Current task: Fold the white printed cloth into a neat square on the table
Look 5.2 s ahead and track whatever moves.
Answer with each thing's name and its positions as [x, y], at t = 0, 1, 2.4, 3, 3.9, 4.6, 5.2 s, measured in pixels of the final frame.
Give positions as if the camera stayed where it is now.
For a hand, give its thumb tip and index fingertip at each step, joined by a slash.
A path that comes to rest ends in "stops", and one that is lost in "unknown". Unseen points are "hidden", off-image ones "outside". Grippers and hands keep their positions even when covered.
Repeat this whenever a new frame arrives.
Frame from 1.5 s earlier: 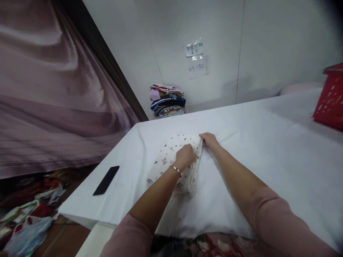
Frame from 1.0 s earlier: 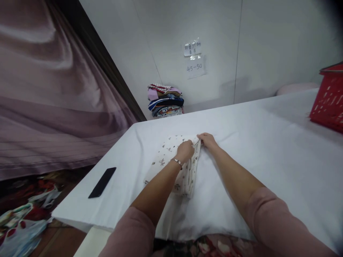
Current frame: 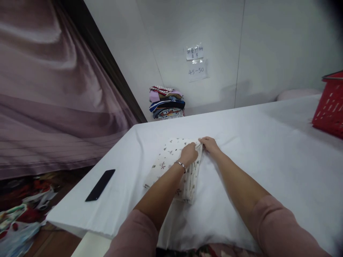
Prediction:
white printed cloth: [175, 165] [174, 165] [175, 165] [181, 167] [185, 167] [180, 167] [175, 165]
left hand: [193, 152]/[196, 148] [199, 149]/[197, 147] [192, 178]/[195, 166] [169, 160]/[167, 153] [179, 142]/[180, 139] [191, 157]/[192, 147] [199, 182]/[198, 165]

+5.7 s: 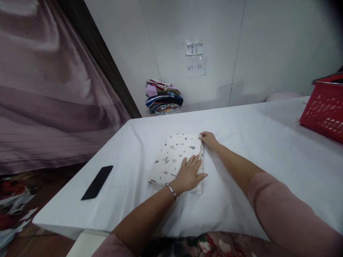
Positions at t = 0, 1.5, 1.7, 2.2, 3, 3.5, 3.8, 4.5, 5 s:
left hand: [207, 175]/[203, 161] [196, 149]/[197, 151] [195, 148]/[196, 151] [195, 148]/[196, 150] [196, 151]/[199, 153] [198, 155]/[201, 154] [198, 155]/[201, 154] [205, 167]/[204, 160] [210, 187]/[206, 171]
right hand: [199, 137]/[198, 136] [202, 146]/[203, 148] [203, 148]/[203, 150] [200, 147]/[202, 151] [198, 137]/[201, 139] [199, 138]/[201, 138] [200, 136]/[201, 138] [200, 138]/[201, 140] [200, 137]/[200, 136]

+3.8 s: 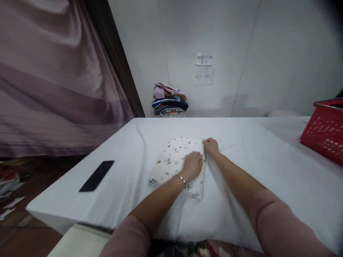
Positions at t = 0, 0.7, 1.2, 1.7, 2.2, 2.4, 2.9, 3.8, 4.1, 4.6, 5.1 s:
left hand: [201, 160]/[204, 160] [207, 173]/[206, 165] [210, 193]/[207, 177] [204, 163]/[202, 158] [201, 153]/[198, 153] [200, 152]/[198, 153] [201, 151]/[200, 153] [201, 156]/[199, 151] [201, 156]/[199, 152] [213, 178]/[209, 162] [190, 199]/[194, 182]
right hand: [203, 142]/[204, 144] [203, 144]/[203, 146] [203, 143]/[202, 142] [206, 147]/[207, 149] [203, 154]/[204, 154] [203, 154]/[204, 154] [203, 154]/[205, 153] [207, 149]/[208, 147] [205, 145]/[205, 143] [202, 141]/[202, 144] [197, 144]/[200, 141]

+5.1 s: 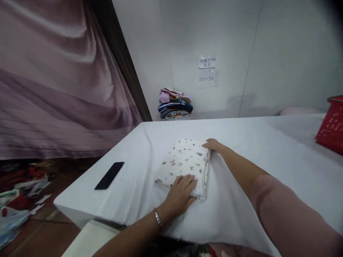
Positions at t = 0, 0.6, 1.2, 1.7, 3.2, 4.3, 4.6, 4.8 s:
white printed cloth: [185, 165] [188, 164] [191, 172] [207, 171] [209, 178] stops
left hand: [194, 199]/[198, 182] [186, 192]/[197, 180] [174, 204]/[188, 190] [173, 179]/[176, 168] [189, 154]/[191, 154] [189, 152]/[191, 150] stops
right hand: [202, 145]/[205, 142] [210, 147]/[211, 143] [214, 164]/[218, 162] [246, 141]/[239, 135] [223, 151]/[226, 145] [226, 146]/[227, 146] [225, 148]/[226, 149] [225, 146]/[225, 145]

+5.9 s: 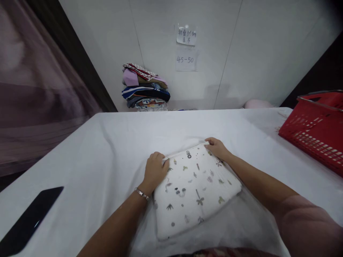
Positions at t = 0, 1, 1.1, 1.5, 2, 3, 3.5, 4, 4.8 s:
white printed cloth: [194, 188] [193, 188] [193, 184] [192, 185] [191, 183] [190, 179] [188, 182] [190, 181] [190, 180]
left hand: [167, 161]/[166, 161] [176, 164]/[178, 157] [175, 164]/[177, 157] [175, 164]/[176, 157] [189, 169]/[184, 155] [181, 168]/[174, 156] [178, 167]/[172, 156] stops
right hand: [206, 144]/[206, 142] [207, 147]/[206, 144] [207, 147]/[206, 146] [205, 144]/[205, 145] [203, 145]/[202, 142] [189, 158]/[190, 146] [180, 166]/[177, 153] [199, 148]/[198, 140] [204, 142]/[205, 145]

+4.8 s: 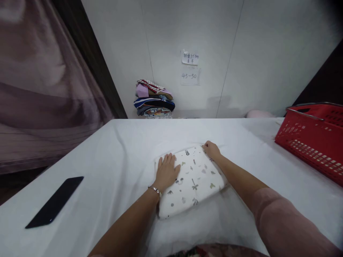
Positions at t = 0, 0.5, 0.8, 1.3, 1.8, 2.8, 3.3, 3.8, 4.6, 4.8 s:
white printed cloth: [190, 178] [188, 180] [188, 178] [189, 178] [191, 176] [188, 176] [188, 178] [188, 176] [196, 179] [204, 182]
right hand: [203, 145]/[204, 148] [184, 167]/[183, 154] [186, 163]/[185, 151] [195, 162]/[196, 150] [196, 165]/[196, 155] [188, 159]/[188, 150] [188, 158]/[188, 150] [195, 151]/[196, 145] [226, 162]/[227, 153] [229, 155]/[228, 149]

